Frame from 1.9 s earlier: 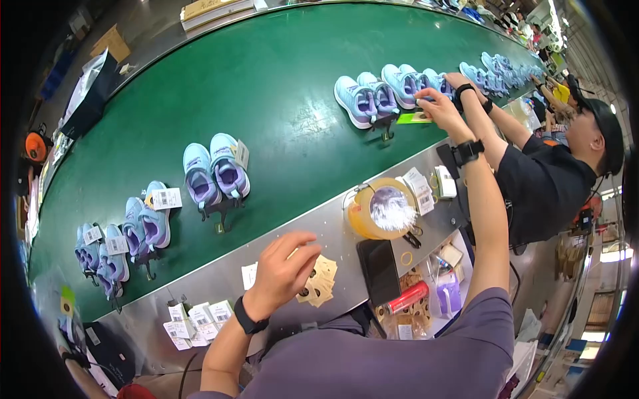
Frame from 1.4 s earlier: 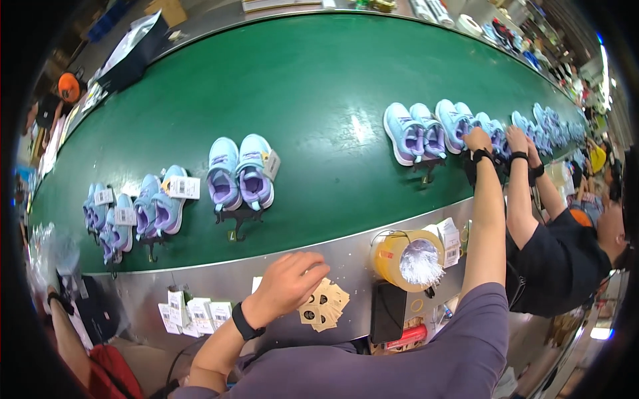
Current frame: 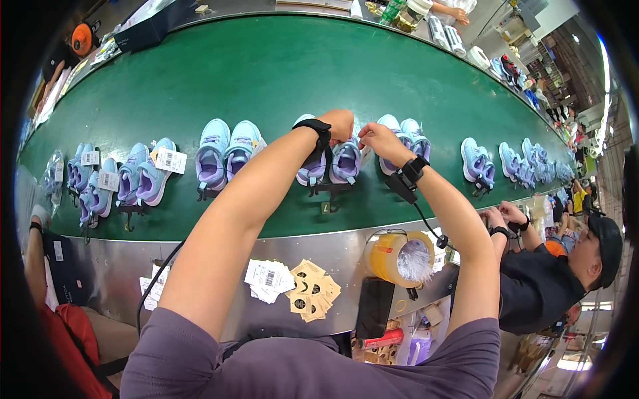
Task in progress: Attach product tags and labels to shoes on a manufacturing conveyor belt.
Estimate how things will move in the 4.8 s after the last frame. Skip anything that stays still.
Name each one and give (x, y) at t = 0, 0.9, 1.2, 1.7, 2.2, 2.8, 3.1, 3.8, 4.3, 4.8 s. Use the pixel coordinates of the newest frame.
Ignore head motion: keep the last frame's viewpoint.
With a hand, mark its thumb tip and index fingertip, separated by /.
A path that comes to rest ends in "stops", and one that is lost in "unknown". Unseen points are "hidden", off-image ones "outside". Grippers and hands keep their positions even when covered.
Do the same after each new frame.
pair of light blue sneakers: (327, 158) (284, 146) stops
white and green barcode tag: (365, 153) (351, 134) (347, 139) (342, 143) (330, 145) (318, 133) stops
white and green barcode tag: hidden hidden hidden hidden hidden hidden hidden (274, 251) (324, 293) (349, 281)
brown card tag with black logo: hidden hidden hidden hidden hidden hidden hidden (313, 289) (347, 276) hidden
left hand: (341, 139)/(345, 139) (338, 127)/(340, 125) (330, 113)/(336, 114) (344, 131)/(344, 118) (330, 140)/(325, 116) (316, 139)/(313, 109) (293, 231)/(277, 228) (269, 255)/(265, 252) (320, 286)/(321, 280) (343, 274)/(342, 268)
right hand: (363, 140)/(360, 138) (357, 124)/(361, 121) (361, 119)/(354, 119) (352, 129)/(353, 123) (334, 133)/(336, 127) (339, 139)/(337, 130) (455, 228)/(452, 212) (317, 289)/(332, 283) (356, 284)/(361, 267) (372, 281)/(368, 279)

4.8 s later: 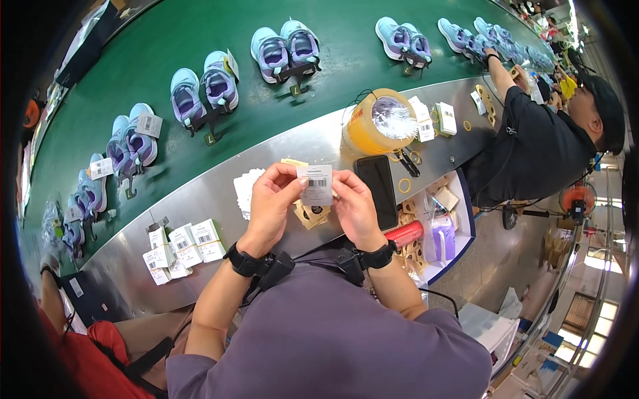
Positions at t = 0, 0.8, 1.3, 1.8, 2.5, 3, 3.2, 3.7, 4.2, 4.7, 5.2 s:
pair of light blue sneakers: (458, 38) (458, 38) (458, 38) (458, 38) (458, 38) (458, 38) (458, 38) (442, 23) outside (333, 45) (325, 65)
white and green barcode tag: (316, 186) (408, 129) (405, 130) (406, 130) (406, 82) (459, 42) (459, 47) (442, 37) (424, 27) (377, 52) (360, 52)
brown card tag with black logo: hidden hidden hidden hidden (422, 91) (460, 36) hidden hidden hidden hidden hidden
clear plastic tag fastener: hidden (424, 101) (448, 115) (420, 117) hidden hidden hidden hidden hidden hidden hidden
left hand: (304, 180)/(302, 174) (400, 143)/(406, 137) (397, 125)/(399, 113) (400, 122)/(395, 112) (420, 117)/(433, 108) (403, 90)/(411, 81) (357, 100)/(362, 90) (327, 119)/(329, 108) (296, 133)/(296, 124) (325, 46)/(325, 44) (330, 47)/(334, 48)
right hand: (341, 178)/(337, 178) (425, 109)/(429, 105) (456, 126)/(460, 112) (419, 127)/(429, 109) (439, 109)/(433, 101) (463, 32)/(460, 30) (460, 40)/(460, 39) (457, 35)/(457, 37) (424, 8)/(423, 14) (376, 37)/(360, 35) (351, 43)/(349, 44)

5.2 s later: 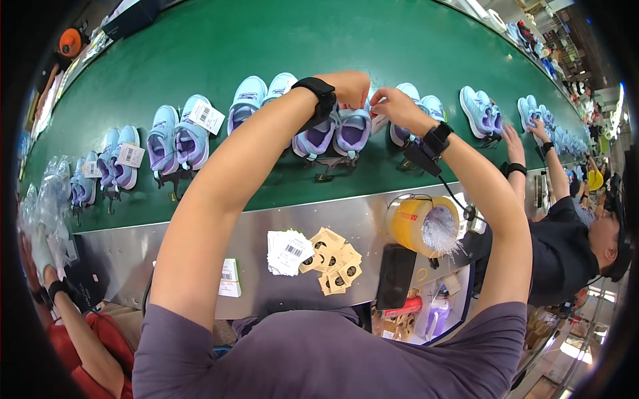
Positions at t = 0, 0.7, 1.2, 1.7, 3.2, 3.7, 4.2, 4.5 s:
pair of light blue sneakers: (334, 130) (294, 140) stops
white and green barcode tag: (378, 122) (367, 110) (355, 114) (348, 118) (334, 127) stops
stack of white barcode tags: (289, 251) (289, 251) (289, 251) (289, 251) (292, 235) (290, 238) (311, 255) (315, 267)
left hand: (349, 105)/(354, 106) (354, 90)/(356, 88) (345, 90)/(349, 86) (345, 104)/(339, 83) (292, 241)/(278, 220) (287, 257)/(289, 239) (328, 270)/(325, 244) (325, 270)/(332, 257)
right hand: (373, 107)/(371, 105) (370, 86)/(366, 85) (360, 91)/(353, 86) (349, 95)/(342, 86) (314, 274)/(311, 265) (329, 278)/(325, 274) (315, 286)/(327, 243) (311, 300)/(328, 249)

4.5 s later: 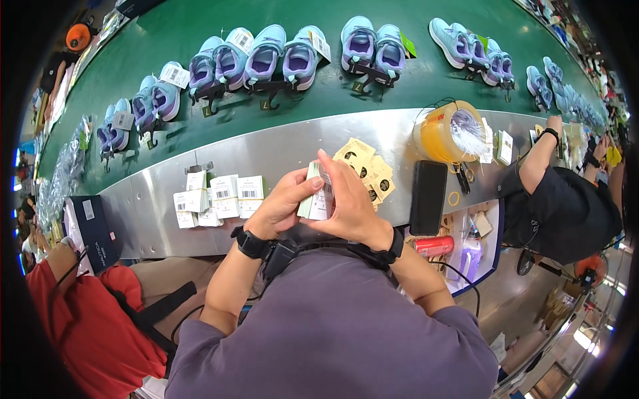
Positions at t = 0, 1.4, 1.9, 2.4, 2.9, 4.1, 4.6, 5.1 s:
stack of white barcode tags: (316, 192) (324, 155) stops
white and green barcode tag: hidden hidden hidden (328, 154) (323, 145) (454, 160) (493, 142) (522, 146)
brown card tag with black logo: hidden hidden (402, 168) (426, 164) (432, 162) (465, 143) (489, 135) (513, 128)
clear plastic tag fastener: hidden hidden hidden hidden hidden hidden (521, 151) (561, 170)
left hand: (319, 177)/(331, 173) (316, 153)/(310, 137) (317, 149)/(314, 133) (326, 147)/(307, 152) (322, 135)/(322, 143) (452, 139)/(449, 135) (485, 140)/(492, 137) (521, 146)/(521, 142)
right hand: (308, 218)/(320, 152) (367, 196)/(361, 177) (399, 197)/(392, 192) (432, 173)/(430, 156) (436, 159)/(433, 151) (457, 173)/(470, 160) (524, 160)/(529, 156) (570, 172)/(571, 169)

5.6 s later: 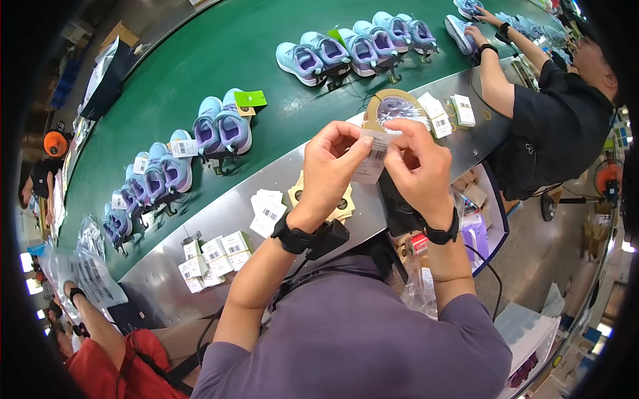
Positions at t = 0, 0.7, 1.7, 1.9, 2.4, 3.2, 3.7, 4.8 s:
pair of light blue sneakers: (312, 58) (312, 58) (347, 40) (336, 48) (301, 83) (295, 91) (288, 97) (259, 110)
white and green barcode tag: (370, 158) (378, 101) (478, 105) (424, 61) (342, 70) (325, 71) (318, 77) (294, 80)
brown card tag with black logo: (372, 127) (406, 106) (427, 64) (430, 56) hidden hidden hidden hidden
left hand: (369, 139)/(363, 135) (405, 142)/(414, 133) (363, 54)/(356, 50) (364, 61)/(354, 61) (301, 50)/(301, 50) (291, 61)/(293, 60) (285, 65)/(287, 64) (268, 65)/(265, 58)
right hand: (392, 147)/(391, 125) (424, 120)/(422, 111) (476, 69)/(470, 59) (427, 34)/(420, 31) (334, 50)/(330, 52) (300, 58)/(299, 61) (291, 61)/(294, 61) (271, 59)/(271, 63)

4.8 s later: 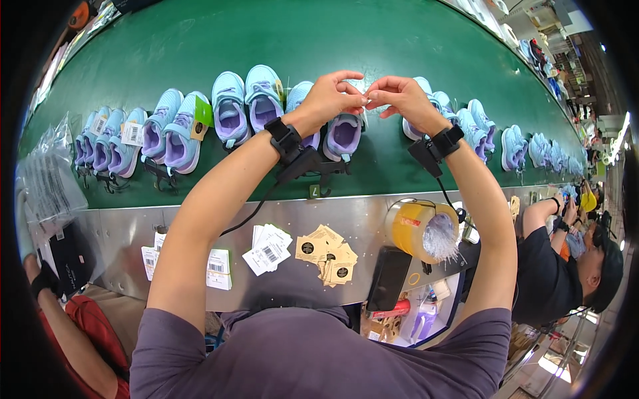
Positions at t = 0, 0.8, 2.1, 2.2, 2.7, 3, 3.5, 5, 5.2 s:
pair of light blue sneakers: (429, 110) (429, 110) (429, 110) (429, 110) (429, 110) (429, 110) (429, 110) (424, 110) (406, 115)
white and green barcode tag: (364, 115) (343, 110) stops
white and green barcode tag: hidden hidden (346, 293) (366, 295) (426, 275) (486, 271) (479, 282) (538, 259) hidden
clear plastic tag fastener: hidden hidden hidden hidden (479, 262) (496, 274) (498, 272) hidden hidden
left hand: (365, 97)/(362, 79) (310, 185)/(289, 185) (341, 279)/(342, 275) (364, 288)/(362, 283) (426, 273)/(429, 266) (473, 277)/(478, 274) (479, 272)/(480, 264) (494, 165)/(490, 153) (483, 166)/(478, 157)
right hand: (372, 92)/(368, 93) (428, 178)/(427, 157) (392, 278)/(392, 271) (388, 286)/(389, 274) (477, 269)/(483, 265) (498, 287)/(503, 286) (496, 285)/(504, 277) (548, 249)/(549, 241) (545, 199)/(545, 189)

